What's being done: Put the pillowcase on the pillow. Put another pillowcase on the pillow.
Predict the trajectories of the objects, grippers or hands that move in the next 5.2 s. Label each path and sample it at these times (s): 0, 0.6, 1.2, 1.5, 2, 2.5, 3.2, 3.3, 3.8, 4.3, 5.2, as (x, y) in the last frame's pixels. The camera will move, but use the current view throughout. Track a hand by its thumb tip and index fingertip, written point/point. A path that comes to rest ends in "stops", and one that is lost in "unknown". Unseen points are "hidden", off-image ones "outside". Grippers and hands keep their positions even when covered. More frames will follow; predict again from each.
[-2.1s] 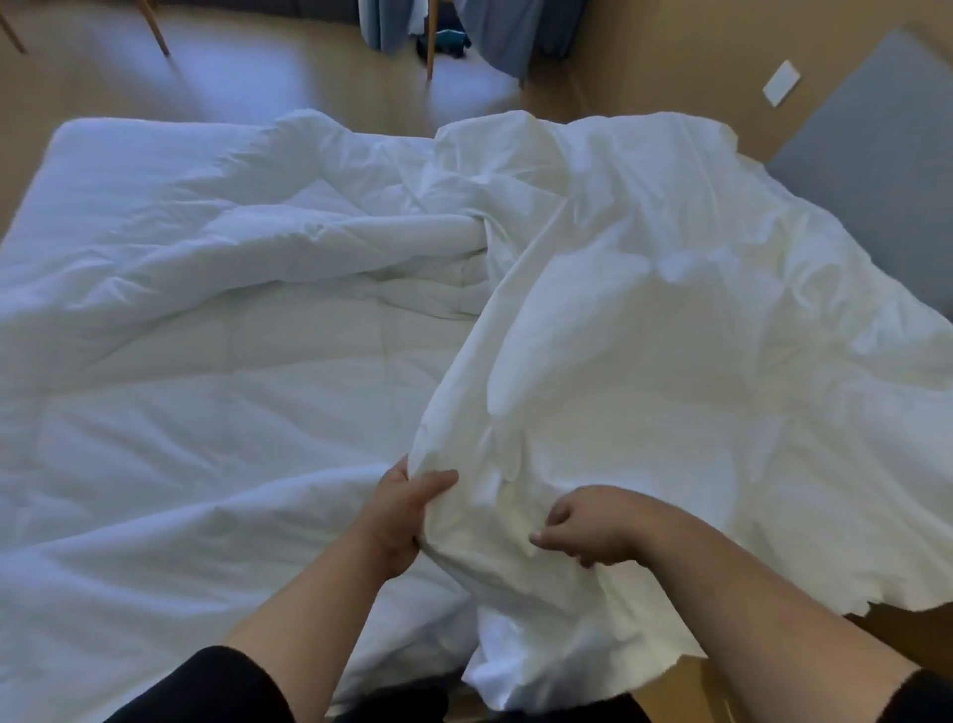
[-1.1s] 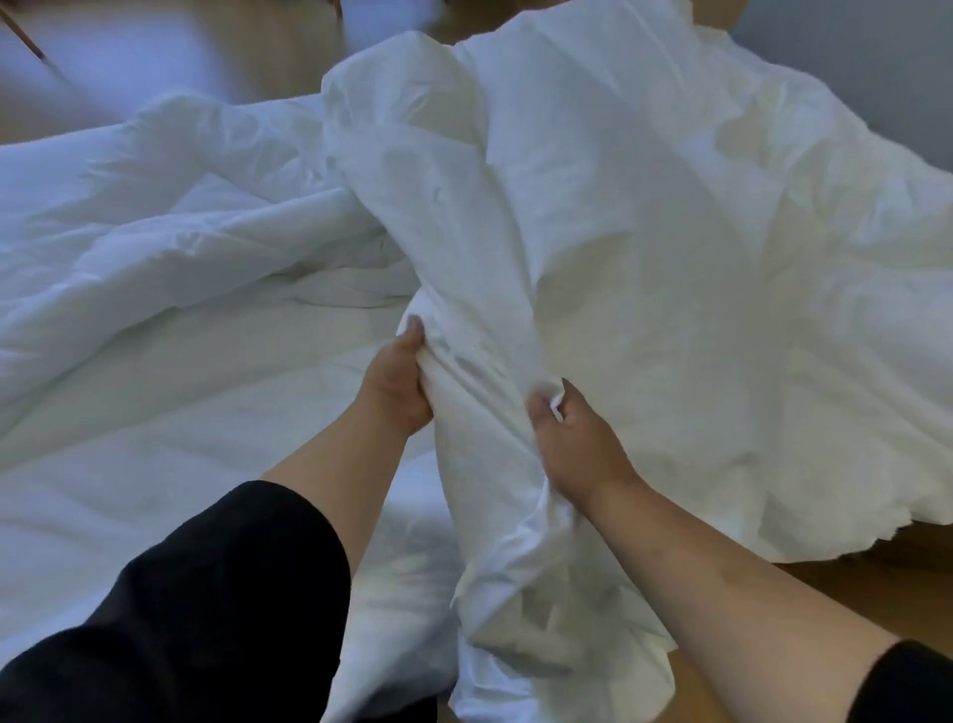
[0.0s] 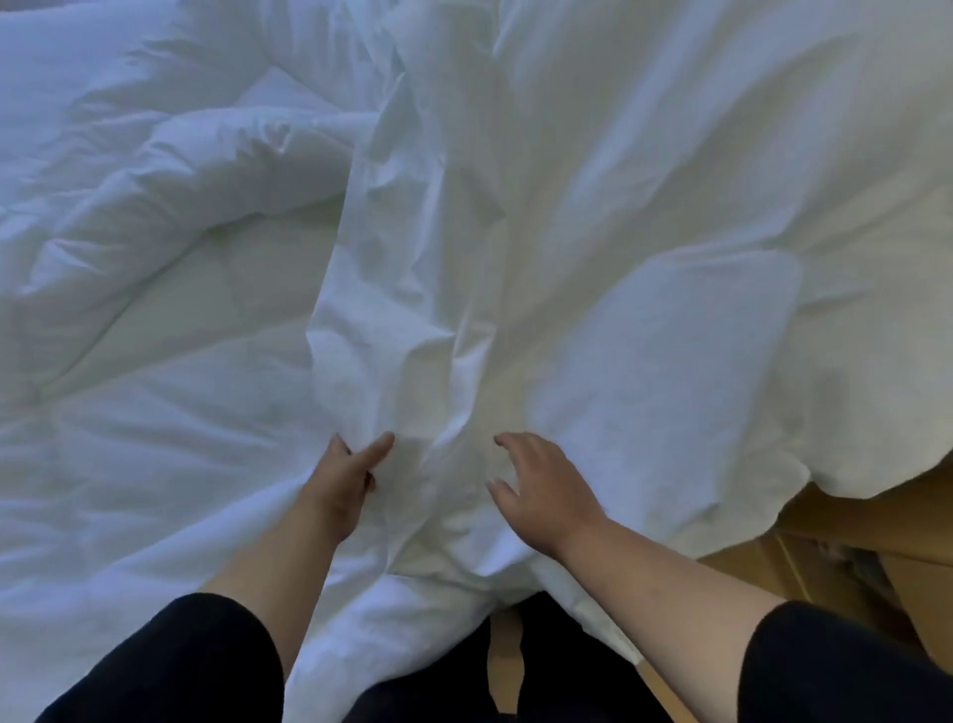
white duvet cover: (625, 253) (577, 354) (569, 345) outside stops
left hand: (404, 436)/(383, 424) (450, 514)/(442, 500) (307, 603)/(312, 555) (318, 664)/(318, 632) outside unknown
right hand: (490, 479)/(496, 438) (585, 541)/(569, 524) (477, 618)/(457, 570) (485, 647)/(468, 570) outside outside outside unknown

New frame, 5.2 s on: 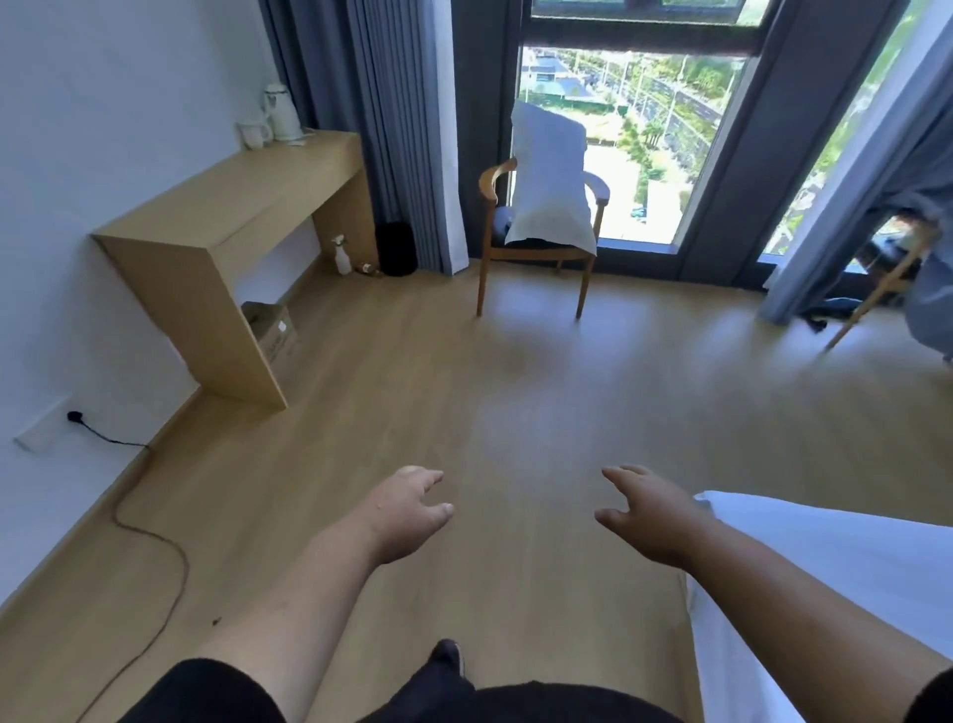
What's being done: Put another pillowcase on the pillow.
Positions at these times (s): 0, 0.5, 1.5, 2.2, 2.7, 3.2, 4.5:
left hand: (451, 502)/(438, 468) (576, 337)/(573, 322) (782, 238)/(782, 237) outside outside outside outside
right hand: (596, 505)/(606, 463) (667, 393)/(686, 377) (847, 278)/(864, 283) outside outside outside outside

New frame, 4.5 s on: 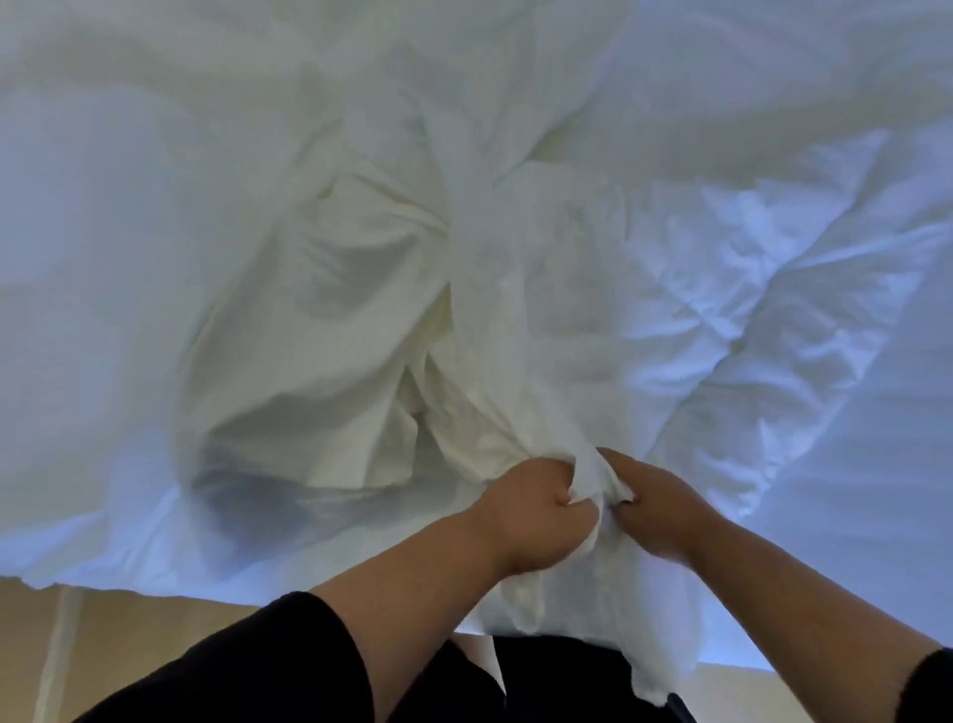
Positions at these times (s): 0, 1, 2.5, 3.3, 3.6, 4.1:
white duvet cover: (313, 283) (257, 276) (348, 336) (429, 373) (442, 378) (214, 377)
white quilted duvet: (759, 239) (759, 239) (759, 239) (763, 404) (761, 385) outside
left hand: (583, 498)/(581, 524) (296, 337)/(282, 310) (314, 419)/(255, 410) (462, 517)/(473, 443) (447, 505)/(467, 459) (582, 667)/(584, 611)
right hand: (610, 504)/(573, 453) (343, 318)/(368, 303) (933, 604)/(908, 581) (622, 592)/(631, 608) (676, 595)/(673, 596) (617, 570)/(575, 573)

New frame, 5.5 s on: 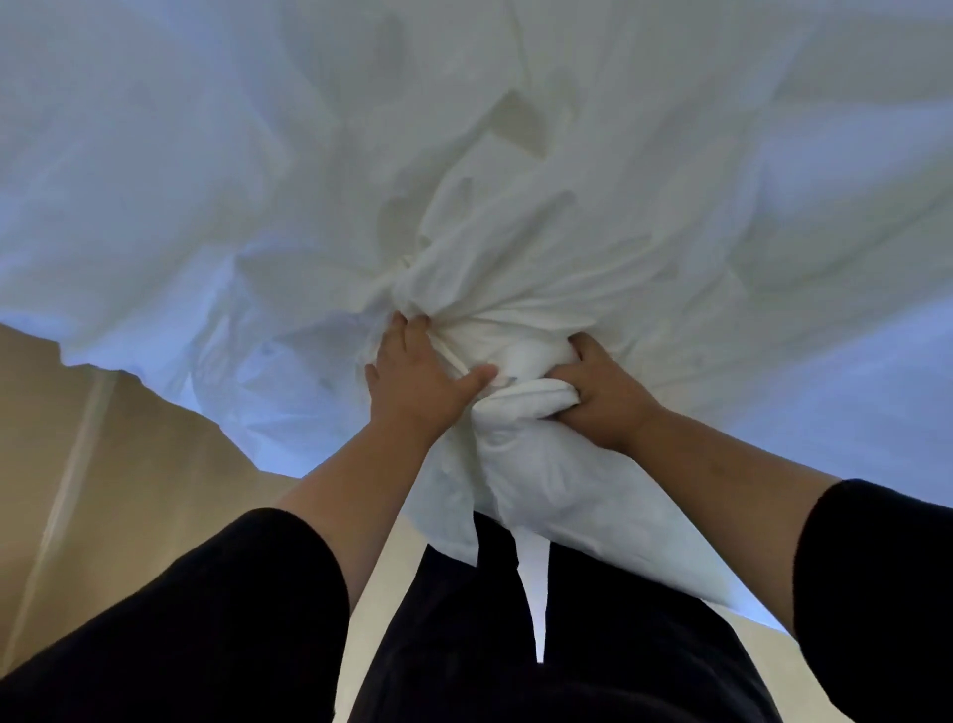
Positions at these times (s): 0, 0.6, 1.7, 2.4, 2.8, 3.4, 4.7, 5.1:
white duvet cover: (402, 209) (206, 47) outside (210, 77) (273, 115) (266, 62) hidden hidden
white quilted duvet: (774, 224) outside outside outside (756, 75) outside outside outside
left hand: (491, 365)/(417, 315) (369, 383)/(383, 362) (398, 516)/(436, 425) (356, 359)/(324, 387) (435, 267)/(390, 250) (497, 272)/(475, 241) unknown
right hand: (534, 409)/(537, 396) (634, 76)/(670, 107) (400, 290)/(385, 280) (542, 275)/(604, 150) (544, 229)/(538, 241) (461, 320)/(445, 286) unknown

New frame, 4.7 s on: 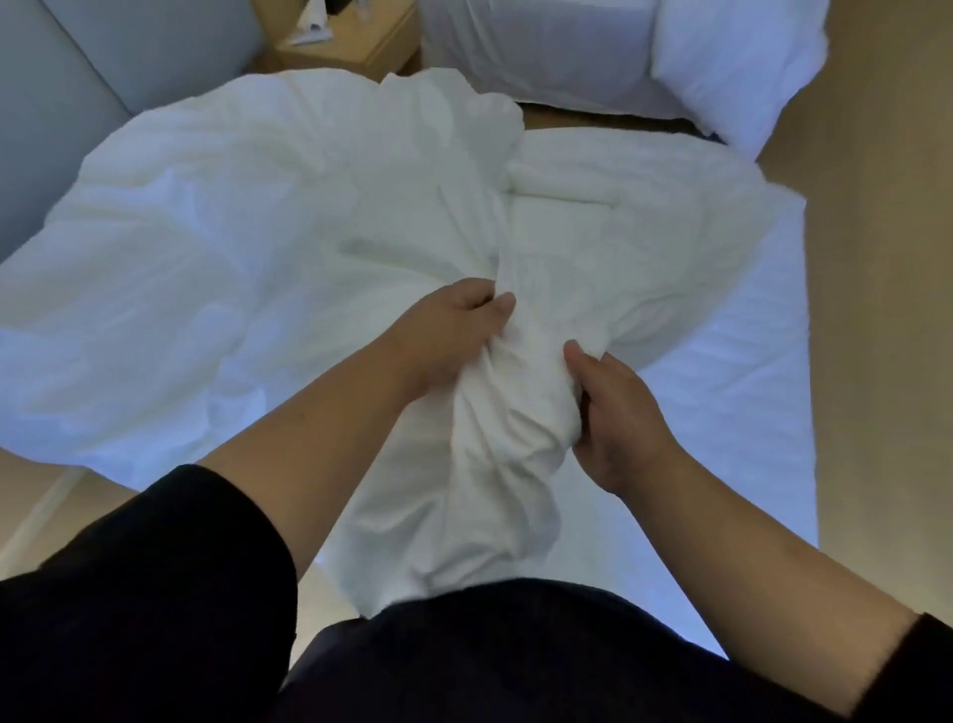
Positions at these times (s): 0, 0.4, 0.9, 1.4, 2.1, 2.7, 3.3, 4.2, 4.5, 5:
white duvet cover: (298, 283) (308, 303) (351, 175) (357, 257) (353, 241) (334, 249) (239, 208) (312, 195) (312, 181) (311, 196)
white quilted duvet: (640, 239) (647, 239) (670, 252) (642, 254) (639, 234) stops
left hand: (516, 296)/(524, 310) (540, 464)/(497, 476) (646, 225)/(583, 255) (563, 390)/(525, 352) (484, 362)/(499, 370) (507, 354)/(489, 328) (458, 224)/(430, 240) (430, 360)/(437, 350) (488, 331)/(497, 306) (446, 278)/(460, 290)
right hand: (561, 344)/(535, 332) (586, 352)/(568, 349) (564, 362)/(547, 356) (595, 334)/(580, 334) (607, 269)/(620, 281) (552, 313)/(545, 311) (534, 302)/(523, 309) (564, 336)/(552, 322) (536, 318)/(522, 314) (662, 361)/(664, 372)

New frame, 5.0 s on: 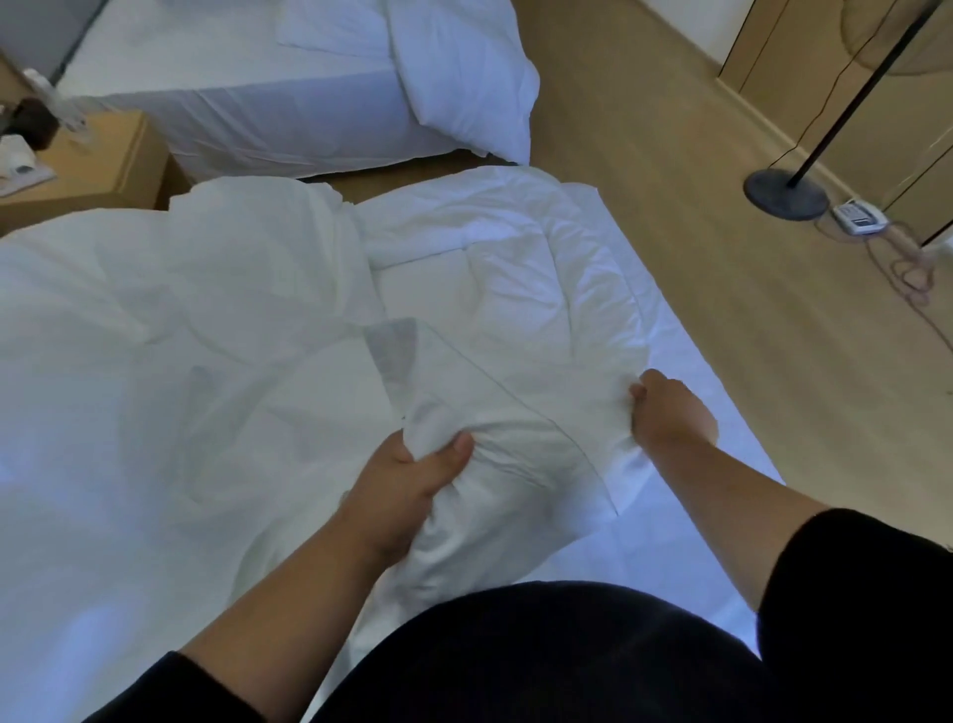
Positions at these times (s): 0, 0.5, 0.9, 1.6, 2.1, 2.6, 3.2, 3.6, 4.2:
white duvet cover: (223, 402) (243, 390) (228, 403) (226, 414) (352, 448) (597, 563) (653, 606) (625, 621) (486, 565)
left hand: (478, 434)/(481, 431) (473, 435)/(453, 392) (484, 468)/(481, 426) (527, 465)/(515, 432) (617, 559)/(567, 472) (776, 616)/(734, 554) (617, 612)/(584, 643) (748, 565)/(673, 493) (729, 559)/(715, 553)
right hand: (641, 386)/(643, 393) (548, 432)/(542, 438) (649, 303)/(645, 315) (543, 438)/(553, 395) (798, 513)/(769, 449) outside outside outside (796, 508)/(764, 527)

